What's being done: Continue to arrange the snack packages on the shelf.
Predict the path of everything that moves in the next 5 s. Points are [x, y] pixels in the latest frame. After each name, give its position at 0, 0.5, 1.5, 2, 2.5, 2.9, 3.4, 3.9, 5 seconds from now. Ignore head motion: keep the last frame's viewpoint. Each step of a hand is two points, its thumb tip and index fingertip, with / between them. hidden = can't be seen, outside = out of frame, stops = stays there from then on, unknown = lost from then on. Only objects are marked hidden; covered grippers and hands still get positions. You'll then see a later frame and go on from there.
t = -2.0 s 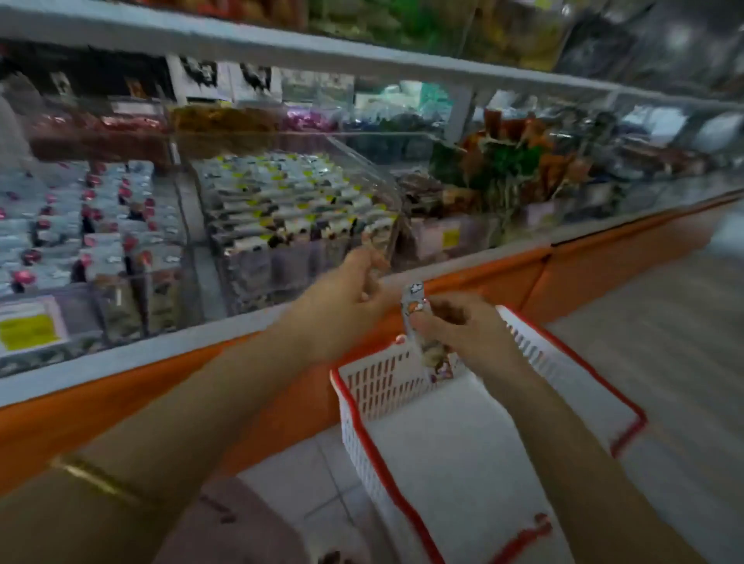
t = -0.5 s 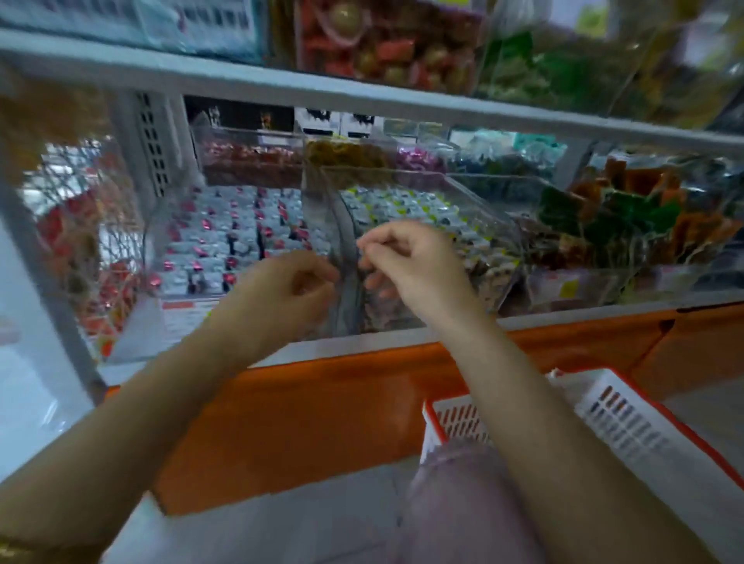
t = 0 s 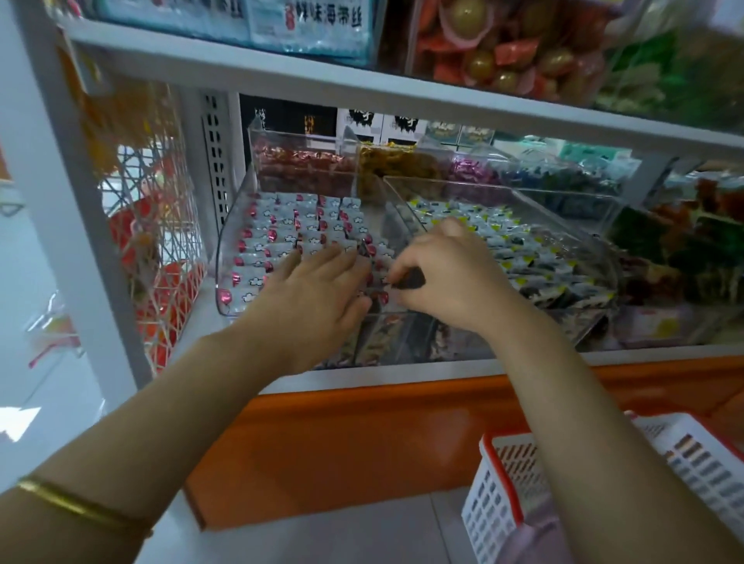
white and pink cartoon snack bar: hidden [389, 277] [380, 228] [391, 252] [391, 274] [373, 288] [380, 284] [388, 250] hidden
left hand: [366, 292]/[368, 250] [370, 288]/[359, 241] [309, 226]/[323, 251] [351, 254]/[362, 214] [367, 266]/[367, 258] [353, 258]/[336, 288] [342, 271]/[353, 260] [353, 234]/[367, 223] [355, 282]/[363, 239]
right hand: [384, 289]/[383, 279] [394, 237]/[395, 241] [429, 241]/[430, 231] [428, 251]/[421, 220] [418, 243]/[412, 254] [404, 252]/[399, 261] [417, 260]/[400, 277] [415, 248]/[412, 219] [371, 276]/[360, 275]

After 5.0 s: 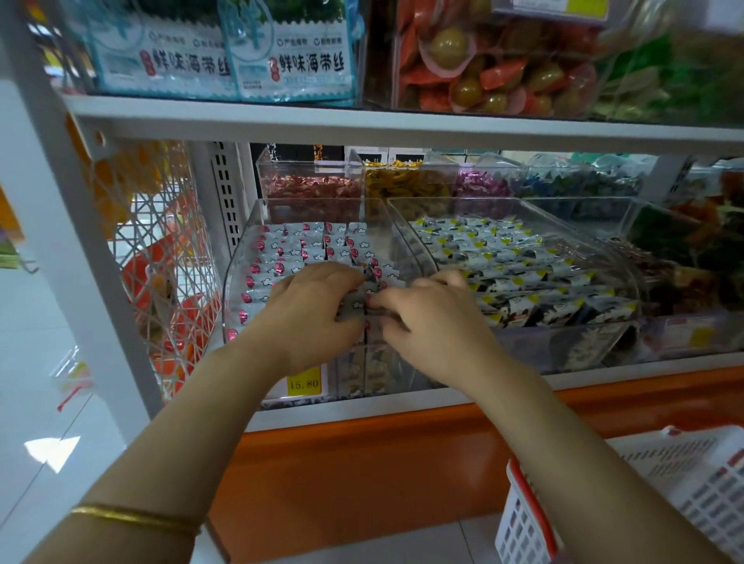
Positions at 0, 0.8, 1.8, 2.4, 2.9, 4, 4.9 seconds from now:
white and pink cartoon snack bar: hidden hidden [406, 262] [370, 260] [378, 270] [389, 305] [386, 278]
left hand: [359, 314]/[366, 267] [364, 317]/[348, 292] [362, 274]/[348, 252] [308, 239]/[307, 262] [327, 277]/[339, 253] [365, 283]/[361, 303] [350, 261]/[363, 267]
right hand: [375, 306]/[365, 304] [374, 297]/[366, 269] [449, 229]/[443, 230] [418, 281]/[419, 254] [438, 253]/[428, 249] [415, 265]/[405, 283] [429, 263]/[403, 260]

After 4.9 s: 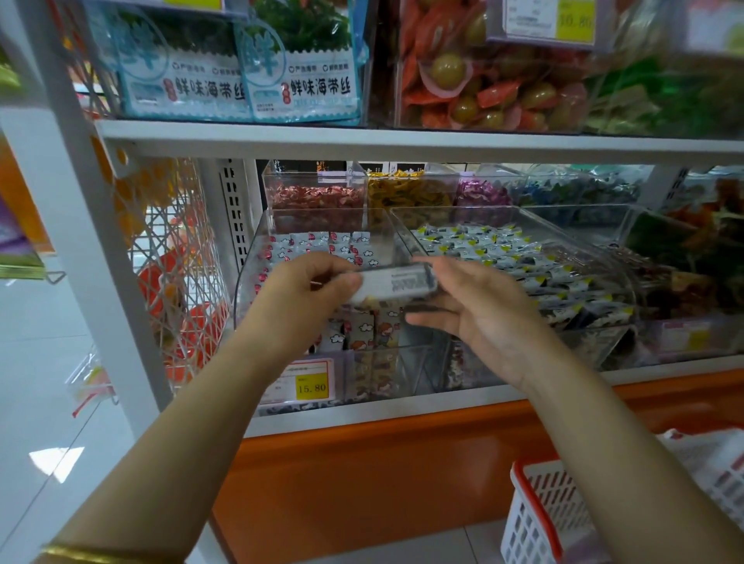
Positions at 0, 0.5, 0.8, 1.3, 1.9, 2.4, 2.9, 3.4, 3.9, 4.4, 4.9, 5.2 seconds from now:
white and pink cartoon snack bar: [389, 285] [459, 261] [437, 264] hidden hidden hidden hidden hidden hidden hidden hidden hidden
white and pink cartoon snack bar: hidden hidden hidden hidden hidden [394, 242] [373, 263] [386, 281] [392, 290] [381, 317] [390, 315] [382, 292]
left hand: [355, 269]/[368, 275] [390, 309]/[380, 287] [388, 322]/[379, 316] [352, 309]/[362, 305] [333, 296]/[347, 287] [340, 280]/[334, 253] [321, 259]/[325, 276] [335, 262]/[329, 279] [357, 283]/[361, 248] [363, 289]/[349, 315] [363, 305]/[364, 300] [353, 278]/[359, 282]
right hand: [430, 271]/[406, 268] [468, 251]/[480, 242] [435, 259]/[451, 245] [385, 309]/[376, 315] [396, 277]/[385, 260] [432, 208]/[432, 218] [427, 277]/[420, 267] [443, 256]/[421, 269] [423, 271]/[413, 271] [414, 278]/[405, 292] [418, 281]/[411, 304] [425, 281]/[402, 267]

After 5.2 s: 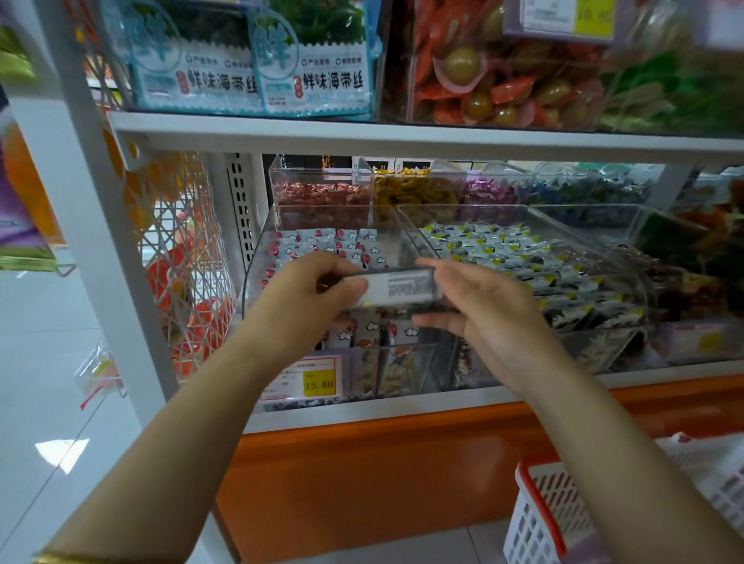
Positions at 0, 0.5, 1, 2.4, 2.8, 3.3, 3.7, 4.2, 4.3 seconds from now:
white and pink cartoon snack bar: [392, 290] [446, 256] [390, 273] hidden hidden hidden hidden hidden hidden
white and pink cartoon snack bar: hidden hidden hidden [411, 253] [387, 269] [391, 262] [398, 280] [390, 296] [390, 298]
left hand: [363, 275]/[369, 279] [401, 316]/[391, 296] [382, 323]/[387, 303] [347, 260]/[334, 231] [334, 256]/[343, 265] [338, 269]/[344, 255] [353, 281]/[365, 290] [355, 281]/[361, 264] [356, 281]/[362, 265]
right hand: [436, 279]/[412, 265] [447, 251]/[472, 227] [369, 266]/[379, 231] [454, 231]/[457, 240] [428, 278]/[423, 267] [443, 278]/[446, 267] [452, 283]/[451, 276] [423, 281]/[415, 265] [419, 285]/[412, 271]

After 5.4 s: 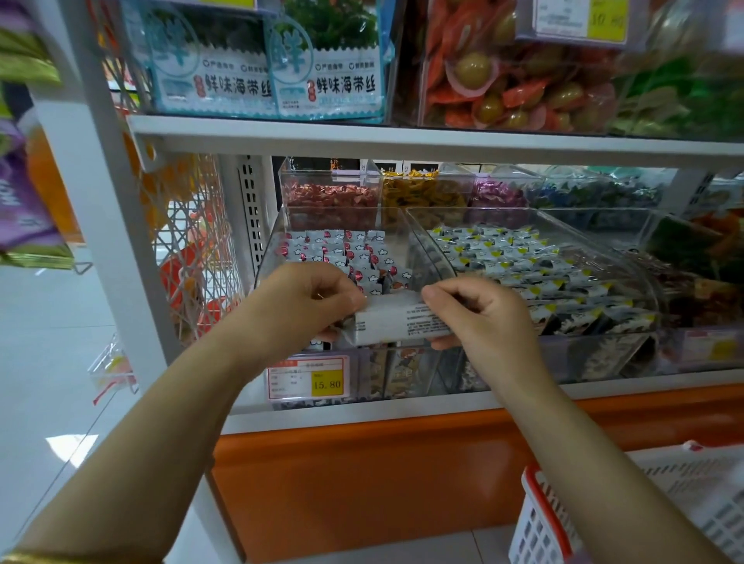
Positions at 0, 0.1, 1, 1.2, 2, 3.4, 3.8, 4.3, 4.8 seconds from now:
white and pink cartoon snack bar: [395, 319] [397, 315] [397, 279] [421, 267] [396, 277] hidden hidden hidden hidden
left hand: [362, 293]/[365, 309] [383, 303]/[376, 301] [368, 261]/[368, 264] [387, 246]/[381, 236] [393, 307]/[389, 279] [344, 260]/[361, 265] [338, 257]/[346, 277] [360, 288]/[355, 257] [369, 278]/[378, 272]
right hand: [425, 288]/[417, 293] [425, 287]/[418, 297] [423, 282]/[414, 266] [445, 267]/[448, 238] [383, 277]/[390, 265] [448, 260]/[442, 261] [443, 287]/[437, 272] [458, 284]/[460, 269] [457, 276]/[450, 270]

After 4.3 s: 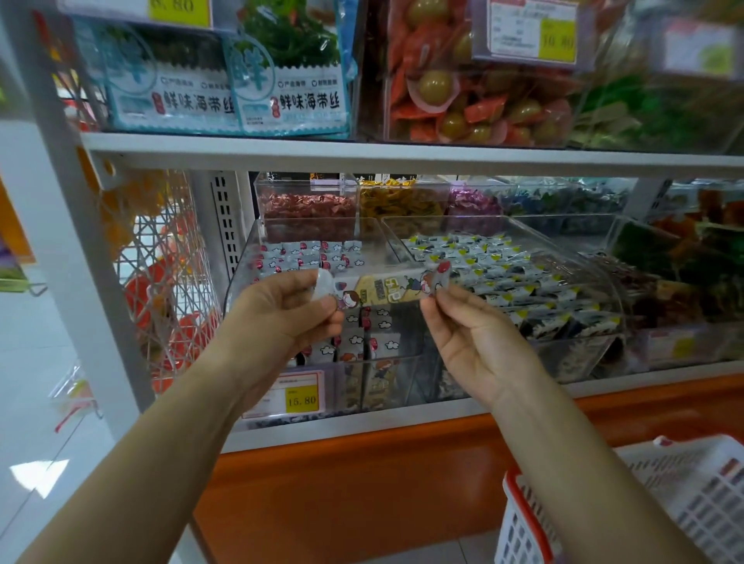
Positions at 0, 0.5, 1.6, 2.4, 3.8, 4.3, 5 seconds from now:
white and pink cartoon snack bar: [382, 287] [381, 294] [363, 315] [388, 337] [385, 325] [443, 255] [368, 276]
left hand: [332, 301]/[327, 271] [341, 291]/[351, 285] [335, 282]/[334, 310] [372, 303]/[364, 325] [367, 335]/[368, 314] [381, 275]/[370, 257] [387, 318]/[377, 291]
right hand: [430, 294]/[432, 280] [429, 287]/[423, 281] [392, 309]/[388, 284] [417, 319]/[407, 321] [428, 285]/[418, 293] [466, 246]/[468, 247] [353, 268]/[353, 249]

